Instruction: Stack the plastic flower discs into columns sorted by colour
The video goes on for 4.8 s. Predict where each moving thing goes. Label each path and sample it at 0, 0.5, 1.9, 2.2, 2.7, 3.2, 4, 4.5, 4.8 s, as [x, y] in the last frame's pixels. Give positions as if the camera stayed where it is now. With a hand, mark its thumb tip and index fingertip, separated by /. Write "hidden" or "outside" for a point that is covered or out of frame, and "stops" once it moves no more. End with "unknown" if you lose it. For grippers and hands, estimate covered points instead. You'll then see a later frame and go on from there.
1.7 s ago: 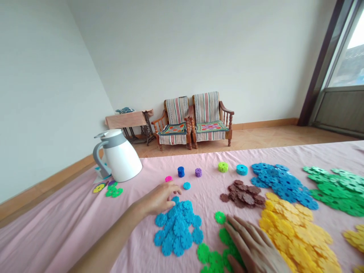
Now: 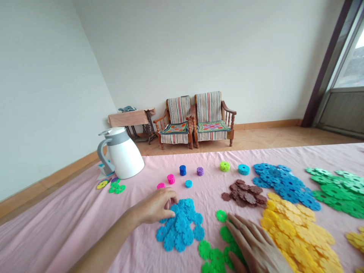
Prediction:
light blue flower disc: [174, 209] [173, 209] [189, 182] [189, 182] hidden hidden hidden hidden hidden
light blue flower disc: hidden hidden hidden [181, 203] [185, 181] [188, 182] [189, 183] hidden hidden
light blue flower disc: hidden hidden hidden hidden [189, 202] [189, 202] [190, 197] [188, 181] [188, 182]
left hand: [170, 215]/[177, 209] [171, 215]/[176, 211] [180, 201]/[185, 195] [176, 209]/[183, 205] [184, 185]/[187, 181] [188, 184]/[190, 181] [187, 202]/[190, 195] [188, 185]/[188, 180] [187, 186]/[187, 181]

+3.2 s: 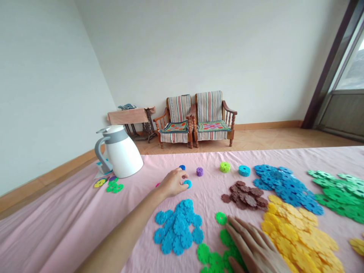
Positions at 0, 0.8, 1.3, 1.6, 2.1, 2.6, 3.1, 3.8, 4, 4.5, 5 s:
light blue flower disc: [188, 203] [189, 198] [187, 181] [187, 182] [188, 182] [188, 182] [188, 182] [188, 182] [188, 182] [188, 182] hidden
light blue flower disc: [160, 218] [160, 218] [160, 218] [160, 218] [160, 218] [160, 218] [160, 218] [160, 215] [166, 206] [181, 198] [187, 182]
left hand: [187, 185]/[189, 181] [185, 203]/[189, 196] [187, 186]/[187, 180] [187, 186]/[187, 181] [183, 189]/[194, 184] [185, 187]/[192, 187] [168, 187]/[173, 187] [155, 224]/[161, 217] [160, 212]/[167, 207] [178, 202]/[185, 198] [185, 185]/[189, 182]

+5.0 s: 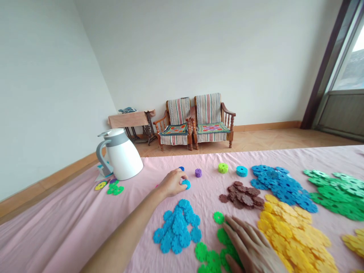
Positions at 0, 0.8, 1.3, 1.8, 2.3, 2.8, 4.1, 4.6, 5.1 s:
light blue flower disc: [183, 203] [183, 203] [182, 193] [186, 181] [186, 182] [186, 182] hidden hidden hidden
light blue flower disc: hidden hidden [186, 203] [186, 203] [186, 203] [185, 204] [182, 180] [186, 181] [186, 182]
left hand: [184, 186]/[188, 183] [181, 209]/[187, 201] [180, 201]/[185, 195] [185, 185]/[187, 182] [184, 187]/[187, 184] [182, 208]/[188, 204] [181, 184]/[184, 179] [184, 185]/[187, 182] [181, 189]/[192, 183]

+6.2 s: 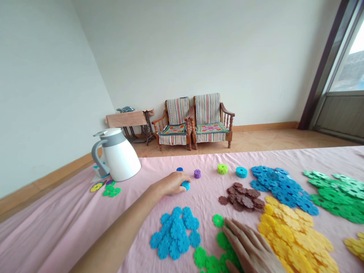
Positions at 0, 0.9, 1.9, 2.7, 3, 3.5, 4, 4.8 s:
light blue flower disc: hidden hidden [164, 240] [184, 183] [185, 183] [184, 184] [184, 184] hidden
light blue flower disc: hidden hidden hidden [155, 242] [155, 242] [155, 242] [156, 240] [184, 181]
left hand: [183, 189]/[190, 189] [159, 221]/[163, 225] [173, 242]/[183, 234] [184, 187]/[186, 183] [185, 187]/[186, 182] [162, 230]/[175, 221] [150, 249]/[157, 242] [183, 187]/[186, 182]
right hand: [227, 258]/[222, 230] [227, 259]/[221, 230] [229, 247]/[223, 235] [230, 245]/[223, 237] stops

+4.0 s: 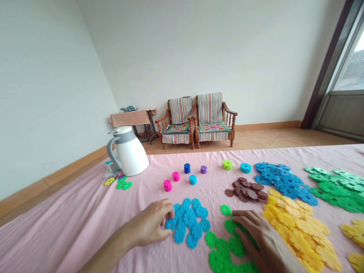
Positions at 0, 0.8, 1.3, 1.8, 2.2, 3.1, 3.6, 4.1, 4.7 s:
light blue flower disc: [170, 224] [192, 175] [193, 177] [193, 177] hidden hidden hidden hidden hidden
light blue flower disc: hidden hidden hidden [181, 220] [190, 175] [192, 176] stops
left hand: [165, 232]/[171, 226] [191, 181]/[193, 176] [189, 201]/[194, 198] [182, 227]/[190, 221] [189, 180]/[191, 175] [195, 184]/[193, 176] [198, 180]/[195, 179] [196, 180]/[195, 179] [176, 232]/[182, 223]

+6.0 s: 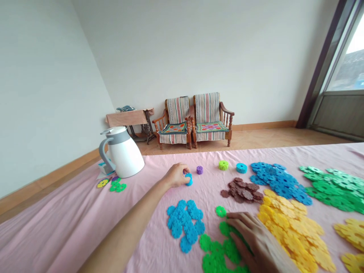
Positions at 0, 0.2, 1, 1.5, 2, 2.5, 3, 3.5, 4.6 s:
light blue flower disc: [171, 211] [171, 211] [171, 210] [181, 181] [188, 176] [188, 177] [188, 177] [188, 177] hidden
light blue flower disc: hidden hidden hidden hidden hidden hidden [174, 221] [184, 181] [188, 176]
left hand: [188, 181]/[190, 176] [188, 181]/[190, 176] [168, 216]/[175, 212] [179, 186]/[182, 180] [187, 181]/[189, 177] [172, 212]/[179, 206] [170, 229]/[176, 223] [180, 187]/[185, 181] [170, 223]/[176, 214]

